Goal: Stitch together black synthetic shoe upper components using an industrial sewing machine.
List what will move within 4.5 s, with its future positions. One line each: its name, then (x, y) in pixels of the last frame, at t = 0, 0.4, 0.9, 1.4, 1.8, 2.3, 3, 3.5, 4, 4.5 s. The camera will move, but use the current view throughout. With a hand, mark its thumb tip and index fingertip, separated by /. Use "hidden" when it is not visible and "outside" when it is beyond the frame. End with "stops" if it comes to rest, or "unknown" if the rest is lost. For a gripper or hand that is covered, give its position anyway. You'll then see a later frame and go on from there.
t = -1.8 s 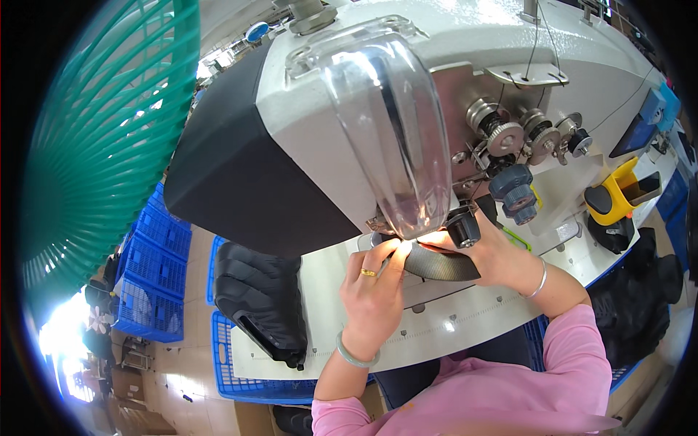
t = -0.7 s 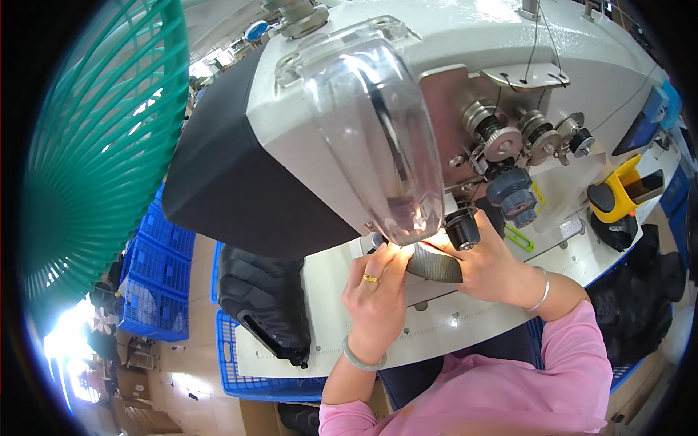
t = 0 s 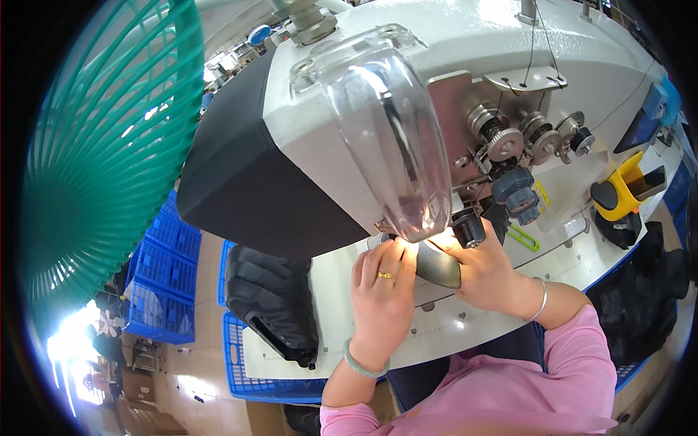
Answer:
black synthetic shoe upper: (494, 220) (490, 221) (492, 223) (497, 227) (493, 223) (495, 226) (494, 224) (467, 221) (493, 224) (495, 220)
curved black synthetic strip: (435, 266) (425, 247) (438, 267) (431, 262) (432, 263) (434, 266) (430, 261) (419, 252) (429, 263) (426, 258)
left hand: (403, 270)/(413, 247) (401, 259)/(402, 245) (401, 276)/(413, 255) (402, 267)/(408, 251) (401, 265)/(407, 249) (401, 272)/(411, 256) (399, 269)/(407, 254) (403, 238)/(402, 233) (403, 271)/(413, 254) (401, 269)/(412, 247)
right hand: (447, 272)/(435, 259) (440, 269)/(423, 253) (450, 274)/(424, 261) (435, 273)/(425, 259) (444, 276)/(426, 261) (457, 274)/(428, 259) (449, 269)/(427, 251) (426, 268)/(418, 252) (452, 273)/(432, 260) (448, 269)/(436, 257)

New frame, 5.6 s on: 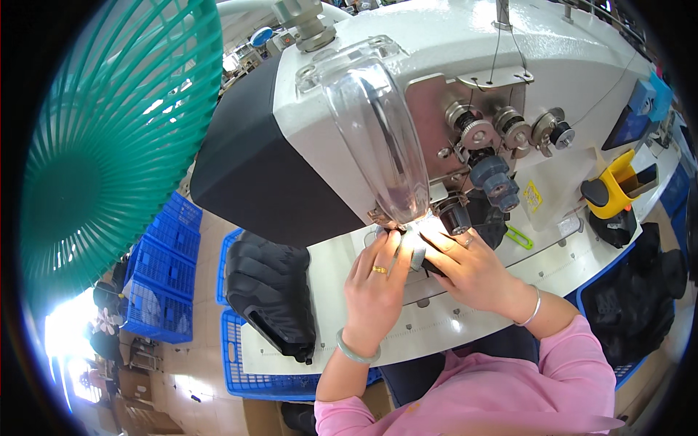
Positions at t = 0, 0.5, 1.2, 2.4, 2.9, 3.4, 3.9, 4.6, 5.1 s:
black synthetic shoe upper: (486, 223) (487, 227) (485, 226) (479, 233) (475, 231) (471, 240) (459, 220) (441, 210) (441, 205)
curved black synthetic strip: (417, 251) (415, 246) (410, 232) (410, 233) (408, 231) (411, 232) hidden hidden hidden
left hand: (395, 261)/(407, 243) (400, 260)/(408, 242) (398, 257)/(403, 240) (393, 247)/(396, 236) (392, 247)/(398, 236) (396, 245)/(400, 235) (398, 250)/(395, 233) (415, 266)/(409, 237) (404, 254)/(403, 231)
right hand: (442, 271)/(425, 249) (435, 277)/(425, 252) (442, 255)/(438, 227) (428, 258)/(428, 226) (427, 250)/(429, 226) (428, 226)/(434, 224) (430, 244)/(428, 224) (440, 233)/(425, 219) (443, 226)/(434, 218)

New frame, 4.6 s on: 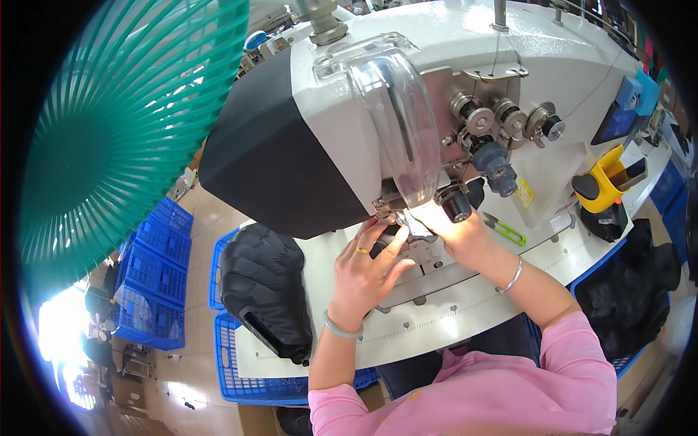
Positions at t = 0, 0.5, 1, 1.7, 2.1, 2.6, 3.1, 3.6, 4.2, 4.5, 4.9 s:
black synthetic shoe upper: (436, 207) (437, 203) (399, 190) (430, 324) (426, 324) (357, 340) (278, 289) stops
black synthetic shoe upper: hidden hidden hidden hidden hidden hidden hidden (602, 224) (483, 278) (428, 269) (437, 264)
curved black synthetic strip: hidden hidden hidden hidden hidden hidden hidden hidden (372, 259) (339, 244) (396, 261)
left hand: (411, 264)/(405, 234) (401, 252)/(399, 229) (333, 196)/(319, 184) (401, 268)/(404, 286) (412, 275)/(419, 280) (324, 325)/(316, 310) (212, 287)/(207, 280) (263, 301)/(250, 285) (373, 272)/(369, 252) (351, 262)/(344, 242) (400, 275)/(400, 249)
right hand: (435, 231)/(421, 217) (437, 224)/(429, 216) (437, 203)/(433, 193) (425, 266)/(412, 284) (431, 256)/(431, 284) (404, 308)/(383, 286) (513, 280)/(509, 282) (618, 211)/(620, 206) (526, 266)/(510, 263) (457, 258)/(435, 251) (456, 257)/(433, 245)

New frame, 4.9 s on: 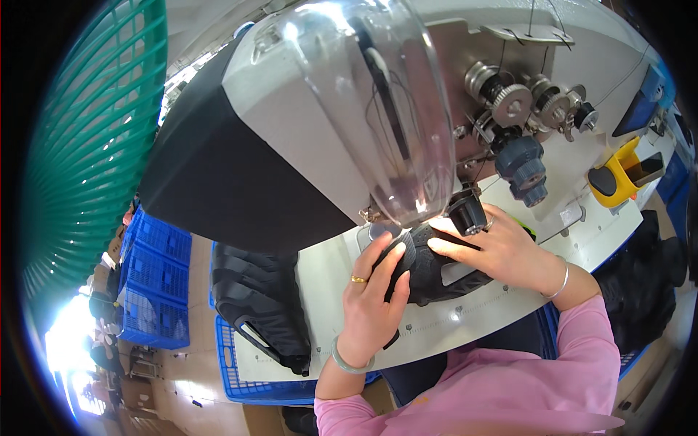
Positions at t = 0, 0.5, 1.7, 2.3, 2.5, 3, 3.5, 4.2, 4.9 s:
black synthetic shoe upper: (442, 264) (438, 267) (444, 255) (448, 256) (450, 254) (453, 234) (459, 240) (458, 244) (453, 234)
curved black synthetic strip: (397, 262) (382, 259) (388, 259) (385, 279) (386, 277) (389, 274) (394, 278) (405, 280) (428, 278)
left hand: (401, 277)/(401, 250) (400, 273)/(402, 246) (398, 262)/(401, 235) (389, 268)/(401, 244) (392, 265)/(402, 242) (389, 259)/(397, 232) (395, 263)/(402, 238) (402, 262)/(401, 233) (387, 274)/(405, 246)
right hand: (462, 255)/(437, 244) (473, 255)/(435, 239) (476, 238)/(437, 236) (470, 244)/(431, 238) (473, 240)/(430, 233) (444, 264)/(432, 236) (430, 264)/(425, 228) (437, 253)/(438, 231) (449, 257)/(446, 212)

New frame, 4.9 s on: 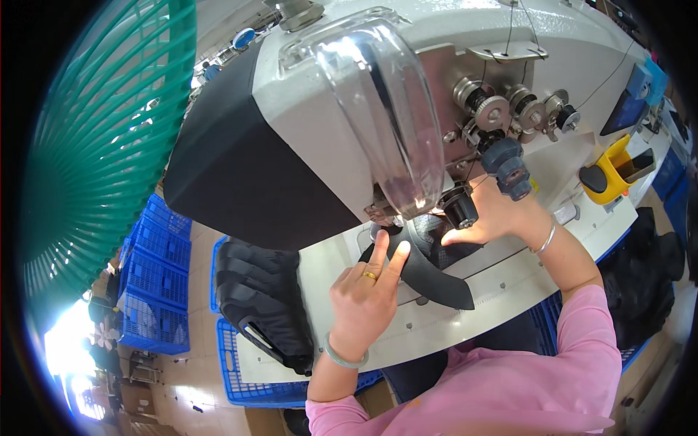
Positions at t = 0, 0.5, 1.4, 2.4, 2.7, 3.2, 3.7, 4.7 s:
black synthetic shoe upper: (449, 234) (466, 212) (461, 219) (462, 210) (454, 223) (469, 200) (480, 200) (484, 203)
curved black synthetic strip: (426, 277) (422, 258) (439, 269) (441, 259) (401, 232) (438, 255) (436, 258) (430, 258)
left hand: (387, 274)/(404, 246) (391, 258)/(396, 238) (396, 268)/(405, 244) (396, 261)/(407, 237) (394, 255)/(394, 234) (397, 261)/(405, 238) stops
right hand: (447, 256)/(442, 213) (445, 242)/(422, 234) (444, 263)/(431, 254) (447, 244)/(431, 241) (445, 246)/(425, 245) (447, 248)/(423, 240) (443, 249)/(427, 239) (440, 258)/(426, 245)

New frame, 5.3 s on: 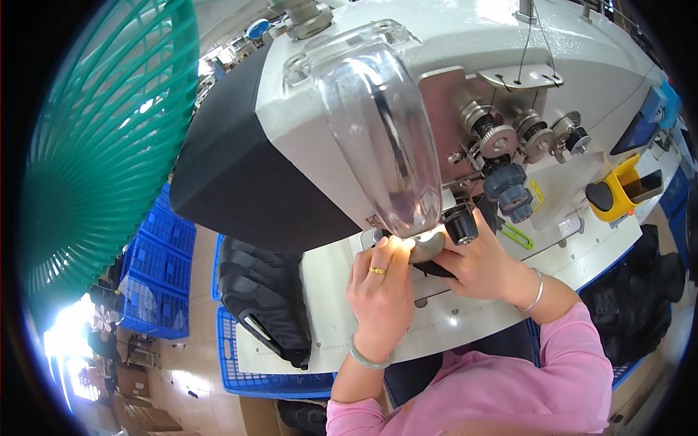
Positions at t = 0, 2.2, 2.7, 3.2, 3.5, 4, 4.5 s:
right hand: (443, 272)/(431, 254) (439, 271)/(427, 253) (432, 278)/(424, 253) (445, 275)/(431, 258) (443, 273)/(432, 257) (423, 271)/(417, 251) (435, 274)/(426, 261)

